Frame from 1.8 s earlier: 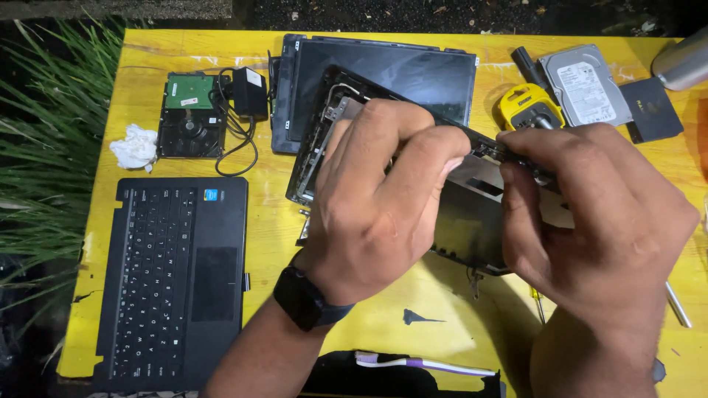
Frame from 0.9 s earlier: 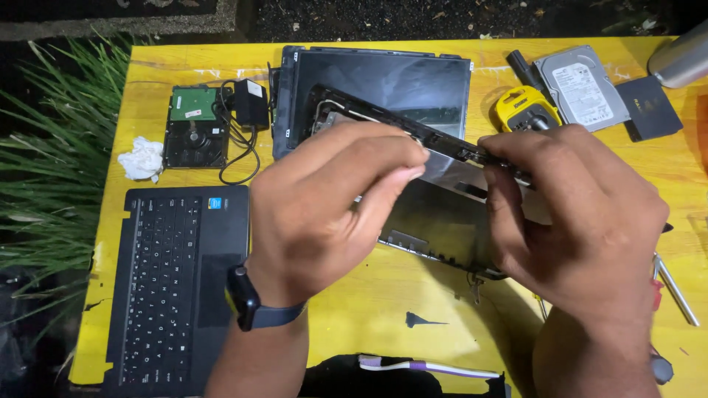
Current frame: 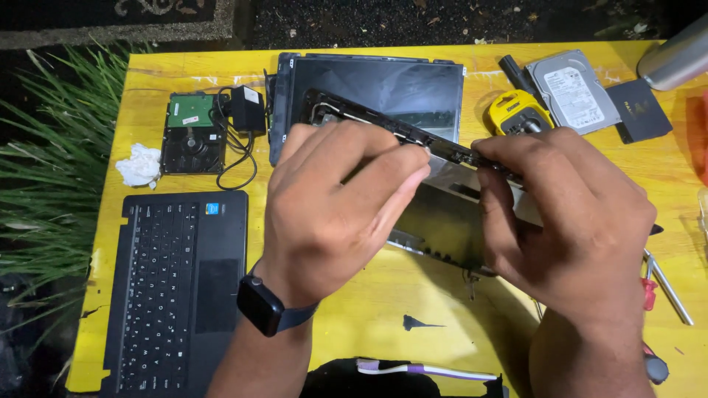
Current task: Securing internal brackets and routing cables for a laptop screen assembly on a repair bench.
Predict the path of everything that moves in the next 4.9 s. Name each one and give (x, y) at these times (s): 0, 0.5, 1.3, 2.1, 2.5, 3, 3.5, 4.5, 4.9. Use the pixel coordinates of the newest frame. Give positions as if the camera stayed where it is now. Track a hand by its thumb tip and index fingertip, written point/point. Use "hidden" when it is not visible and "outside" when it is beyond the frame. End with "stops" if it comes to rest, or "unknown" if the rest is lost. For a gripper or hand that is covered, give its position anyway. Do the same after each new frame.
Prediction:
black laptop screen back cover with hinges: (457, 203) (452, 205) (450, 205) (451, 213) (451, 203) (451, 220) (441, 216) stops
left hand: (419, 153)/(419, 166) (429, 157)/(440, 160) (423, 149)/(420, 170) (426, 177)/(427, 150) (415, 193)/(417, 188) (415, 186)/(420, 178) (410, 179)/(412, 175) (408, 187)/(408, 185) (408, 186)/(406, 186)
right hand: (494, 159)/(485, 152) (490, 161)/(479, 155) (488, 165)/(477, 157) (481, 174)/(470, 172) (496, 177)/(452, 180) (481, 183)/(446, 172) (462, 177)/(438, 166) stops

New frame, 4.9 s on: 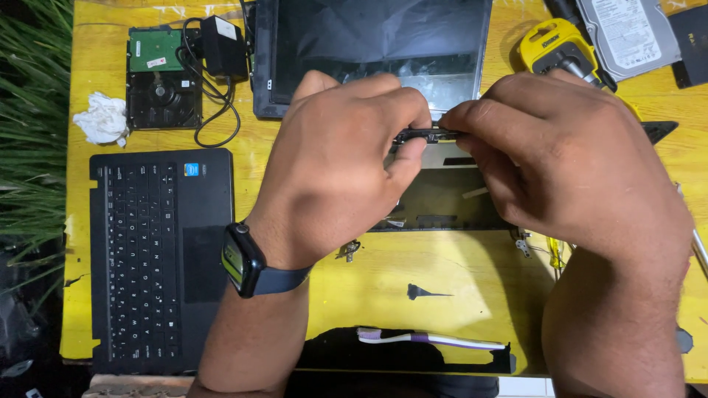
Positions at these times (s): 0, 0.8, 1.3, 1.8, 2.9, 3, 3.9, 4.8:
black laptop screen back cover with hinges: (451, 180) (452, 178) (461, 163) (472, 158) (459, 159) (455, 160) (457, 158) (460, 157)
left hand: (417, 144)/(415, 143) (424, 145)/(438, 110) (420, 111)/(407, 112) (431, 82)/(439, 103) (413, 118)/(422, 104) (408, 128)/(426, 123) (415, 141)/(392, 141) (416, 135)/(394, 142)
right hand: (481, 132)/(454, 124) (476, 128)/(460, 121) (500, 115)/(474, 95) (511, 104)/(488, 81) (485, 99)/(467, 99) (485, 104)/(457, 106) (436, 121)/(460, 113) (432, 120)/(441, 108)

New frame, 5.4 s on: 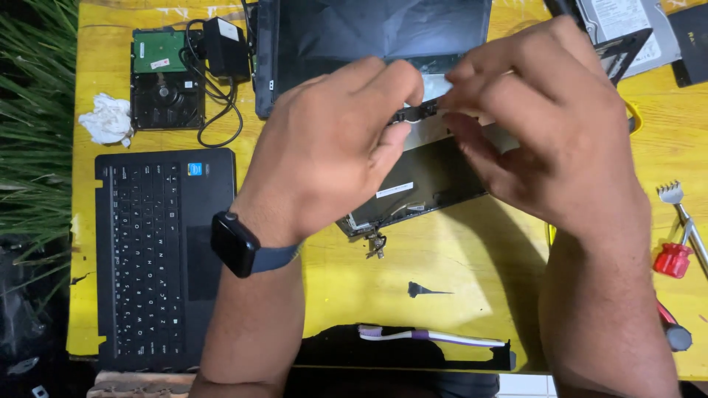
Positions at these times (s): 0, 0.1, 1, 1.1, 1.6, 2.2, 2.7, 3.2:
left hand: (395, 131)/(399, 108) (394, 132)/(398, 107) (404, 121)/(401, 118) (399, 120)/(389, 117) (407, 115)/(395, 115) (408, 120)/(400, 120) (406, 129)/(406, 126) (405, 130)/(406, 125)
right hand: (449, 95)/(463, 107) (435, 108)/(453, 119) (410, 115)/(432, 111) (410, 121)/(429, 106) (443, 93)/(451, 94) (461, 88)/(458, 90) (448, 92)/(455, 96) (453, 91)/(457, 99)

